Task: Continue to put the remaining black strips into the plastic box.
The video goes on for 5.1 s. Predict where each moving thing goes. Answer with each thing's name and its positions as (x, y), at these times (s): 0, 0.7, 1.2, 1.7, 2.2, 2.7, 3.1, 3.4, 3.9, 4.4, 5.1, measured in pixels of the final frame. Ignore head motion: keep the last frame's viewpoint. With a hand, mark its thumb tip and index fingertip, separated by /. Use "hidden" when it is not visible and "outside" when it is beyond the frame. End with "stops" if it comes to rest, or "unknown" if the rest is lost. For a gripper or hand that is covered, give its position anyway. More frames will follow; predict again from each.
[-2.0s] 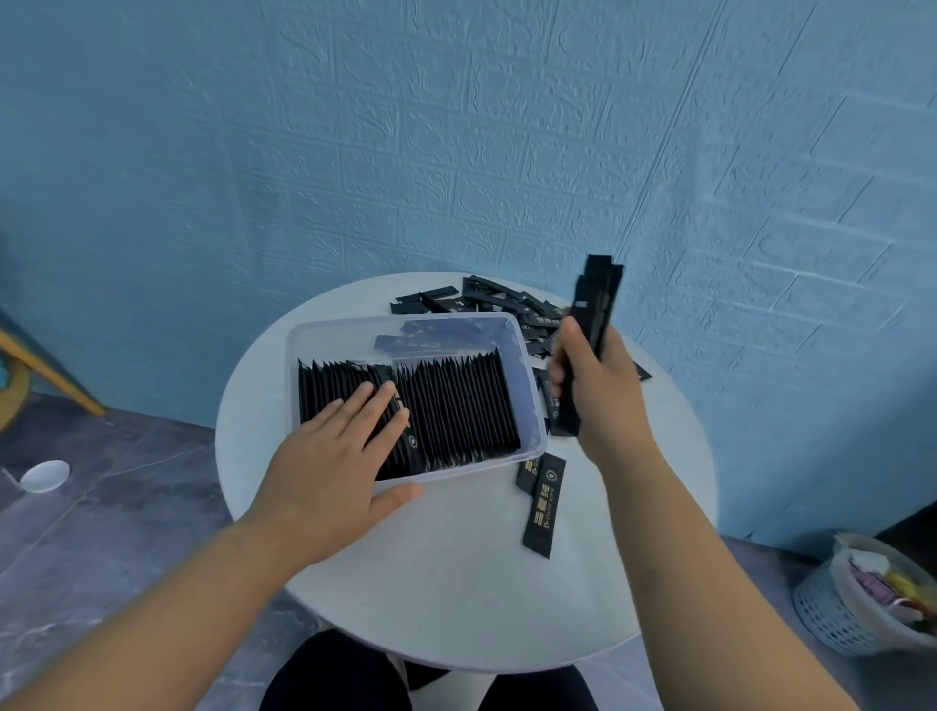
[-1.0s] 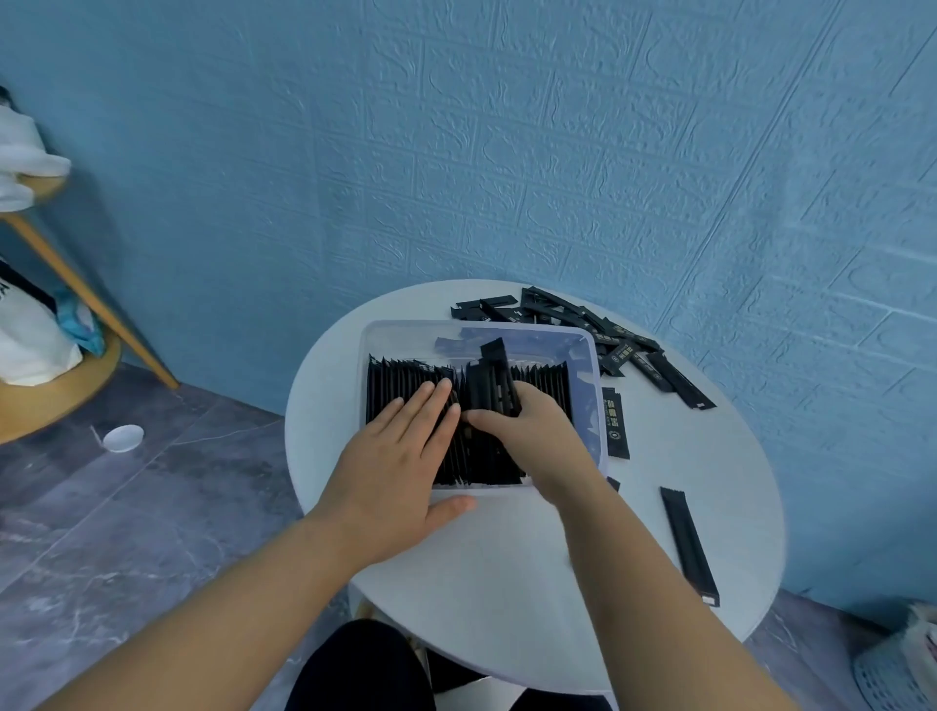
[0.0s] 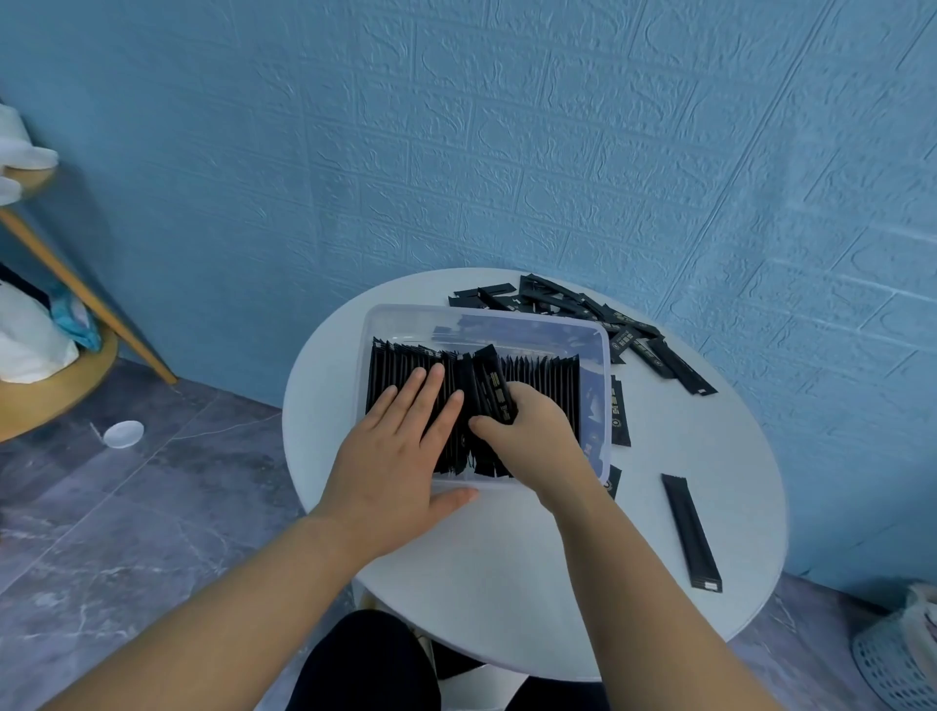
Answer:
bunch of black strips: (691, 532) (691, 532) (691, 532) (691, 532) (691, 532) (691, 532) (691, 532) (691, 532) (691, 532) (691, 532) (684, 501)
left hand: (468, 478)/(445, 393) (477, 476)/(455, 393) (481, 474)/(458, 399) (484, 470)/(458, 394) (484, 469)/(465, 389) (482, 467)/(459, 393) (484, 466)/(459, 390) (483, 469)/(460, 395) (484, 473)/(460, 403) (502, 473)/(494, 367) (493, 473)/(472, 391)
right hand: (474, 416)/(476, 408) (478, 417)/(484, 398) (480, 411)/(484, 397) (489, 404)/(498, 384) (477, 417)/(486, 402) (504, 398)/(498, 384) (493, 392)/(502, 382) (504, 403)/(500, 390) (488, 417)/(488, 399) (487, 419)/(485, 432) (664, 491)/(685, 469)

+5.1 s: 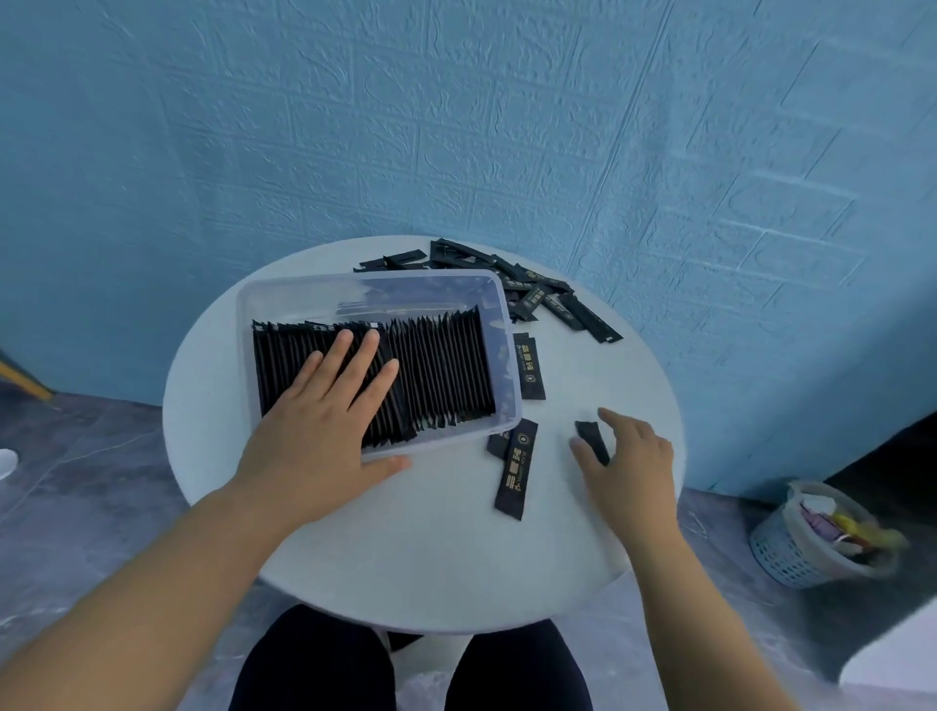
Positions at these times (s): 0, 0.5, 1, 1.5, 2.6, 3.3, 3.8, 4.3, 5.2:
clear plastic box: (379, 364) (345, 360) (348, 358) (352, 358) stops
bunch of black strips: (594, 444) (565, 434) (567, 427) (526, 372) (401, 336) (389, 346) (400, 358) (392, 348) (395, 347)
left hand: (406, 446)/(379, 365) (380, 440)/(342, 364) (382, 438)/(346, 357) (381, 441)/(348, 364) (384, 445)/(360, 338) (380, 443)/(355, 346) (380, 448)/(361, 360) (381, 443)/(359, 352) (381, 444)/(359, 359)
right hand: (576, 438)/(595, 413) (551, 427)/(558, 412) (553, 427)/(560, 414) (505, 373)/(542, 362) (394, 352)/(403, 340) (379, 360)/(382, 367) (381, 378)/(384, 374) (385, 369)/(396, 352) (387, 365)/(397, 361)

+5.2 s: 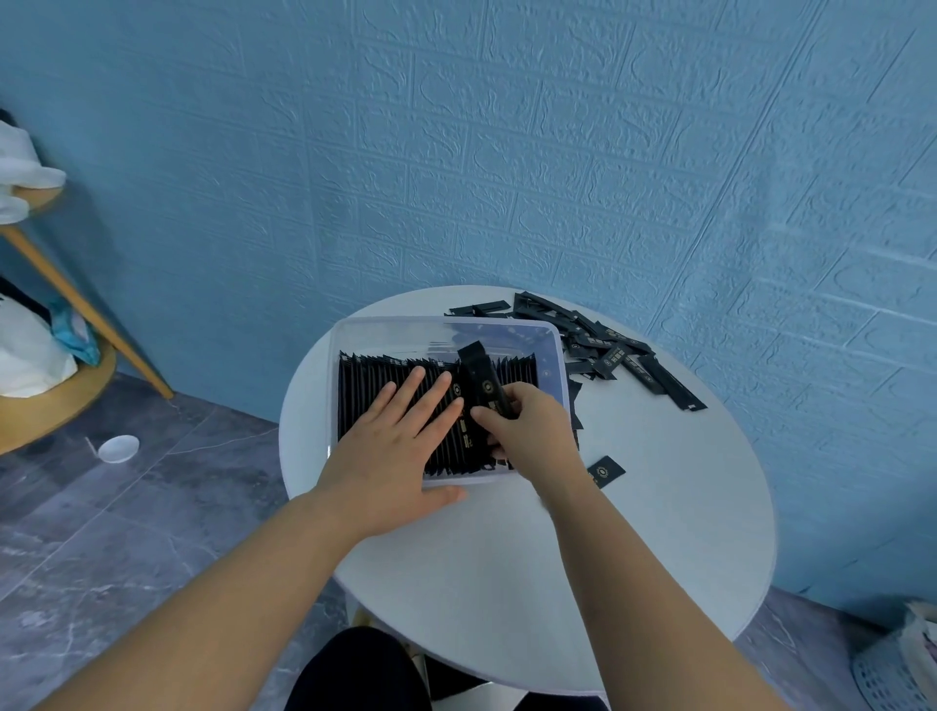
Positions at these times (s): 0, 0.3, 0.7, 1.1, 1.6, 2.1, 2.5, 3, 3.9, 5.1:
clear plastic box: (447, 399) (447, 399) (450, 400) (449, 398) (448, 398) (449, 399) (453, 397) (452, 395) (451, 395) (404, 391)
bunch of black strips: (486, 393) (481, 400) (487, 401) (486, 403) (490, 398) (499, 402) (493, 405) (491, 403) (485, 416) hidden
left hand: (461, 481)/(448, 399) (465, 482)/(448, 395) (468, 483)/(456, 398) (468, 483)/(458, 400) (467, 484)/(453, 405) (468, 483)/(455, 401) (475, 482)/(468, 390) (474, 478)/(461, 397) (479, 480)/(467, 386) (446, 459)/(416, 396)
right hand: (474, 408)/(484, 405) (462, 420)/(473, 413) (466, 422)/(474, 413) (478, 412)/(473, 406) (482, 405)/(497, 393) (479, 413)/(488, 416) (479, 419)/(487, 436) (489, 407)/(509, 433) (471, 425)/(471, 417) (525, 414)/(540, 383)

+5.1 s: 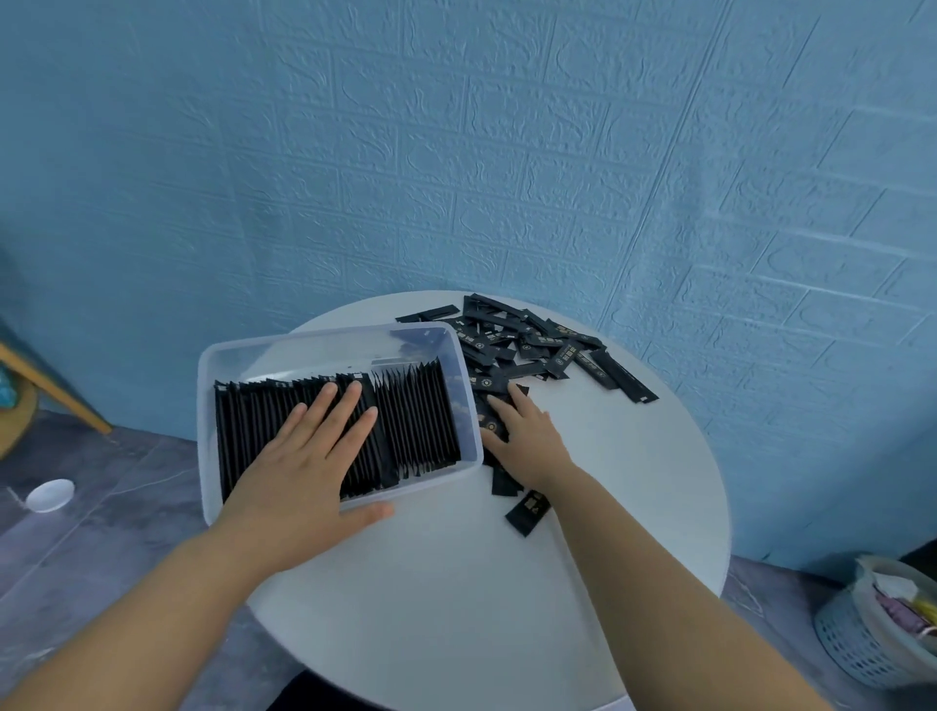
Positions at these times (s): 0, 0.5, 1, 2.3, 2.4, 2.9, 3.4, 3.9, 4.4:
clear plastic box: (340, 416) (342, 418) (368, 422) (372, 423) stops
bunch of black strips: (505, 447) (553, 461) (553, 461) (553, 461) (553, 461) (564, 464) (612, 440) (452, 393) (442, 401)
black strip with gold print: hidden (620, 529) (641, 528) (631, 470) (594, 468) hidden hidden hidden hidden
left hand: (389, 486)/(356, 419) (389, 506)/(377, 394) (419, 511)/(403, 399) (429, 509)/(412, 396) (429, 512)/(410, 396) (428, 512)/(408, 399) (432, 511)/(412, 402) (421, 512)/(405, 396) (428, 507)/(410, 401)
right hand: (475, 425)/(490, 390) (570, 484)/(622, 444) (620, 499)/(656, 474) (626, 441)/(627, 449) (590, 438)/(596, 437) (545, 475)/(568, 459) (578, 425)/(589, 429) (435, 398)/(444, 398) (426, 416)/(437, 406)

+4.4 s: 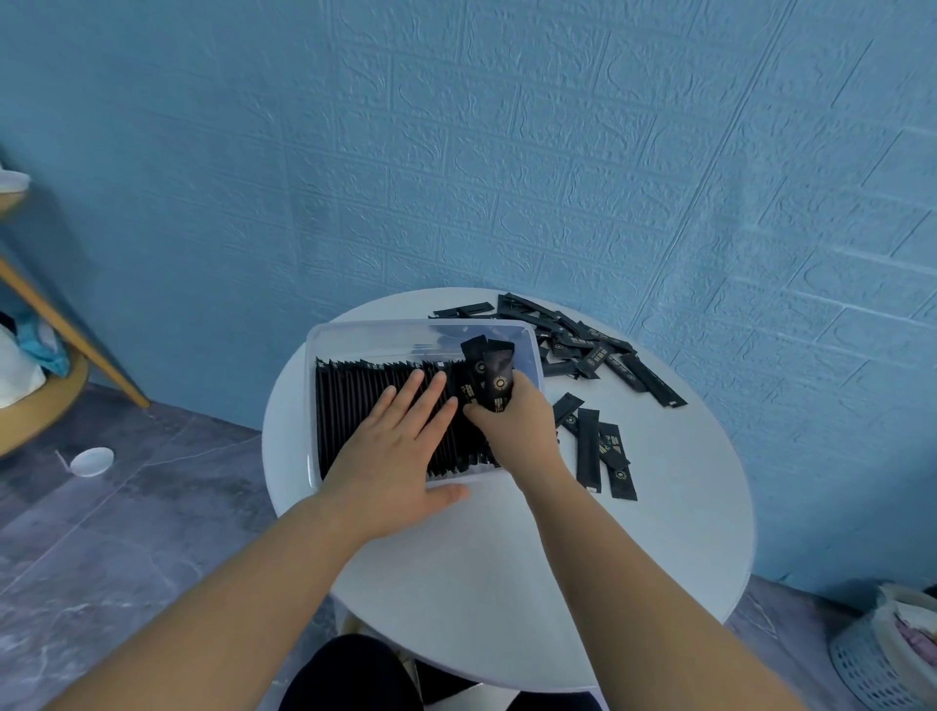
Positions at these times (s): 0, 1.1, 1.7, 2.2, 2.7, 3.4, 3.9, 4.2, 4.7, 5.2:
bunch of black strips: (489, 386) (483, 403) (480, 402) (481, 399) (487, 403) (493, 400) (490, 401) (489, 403) stops
left hand: (472, 482)/(456, 385) (465, 485)/(444, 403) (465, 484)/(451, 411) (462, 483)/(450, 407) (466, 486)/(454, 403) (466, 486)/(454, 415) (463, 485)/(451, 408) stops
right hand: (470, 401)/(481, 392) (465, 424)/(467, 412) (463, 423)/(466, 409) (481, 407)/(483, 402) (474, 418)/(480, 427) (482, 420)/(477, 412) (487, 406)/(489, 412) (489, 408)/(493, 416) (477, 412)/(483, 401) (475, 417)/(480, 411)

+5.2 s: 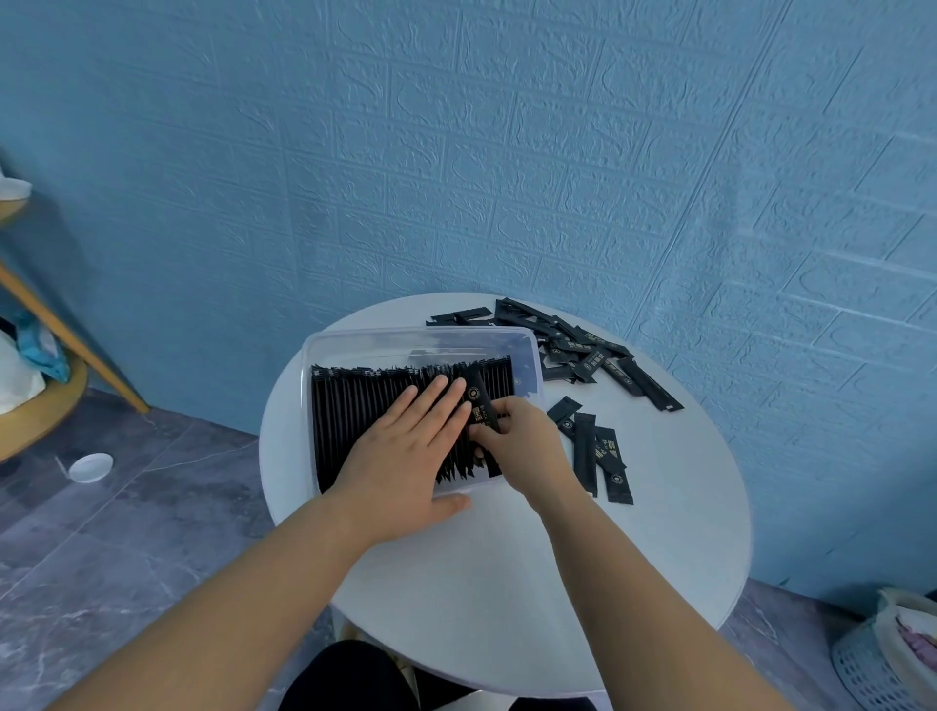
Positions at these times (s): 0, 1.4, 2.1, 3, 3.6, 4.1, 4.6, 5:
bunch of black strips: (602, 459) (602, 459) (602, 459) (626, 514) (663, 516) (623, 448) (590, 452) (586, 381)
left hand: (467, 491)/(452, 408) (474, 484)/(477, 380) (470, 484)/(445, 420) (465, 481)/(460, 379) stops
right hand: (472, 421)/(476, 415) (463, 439)/(469, 424) (473, 429)/(467, 417) (607, 503)/(647, 465) (640, 511)/(649, 515) (600, 450)/(618, 460) (576, 461)/(594, 462) (560, 371)/(560, 366)

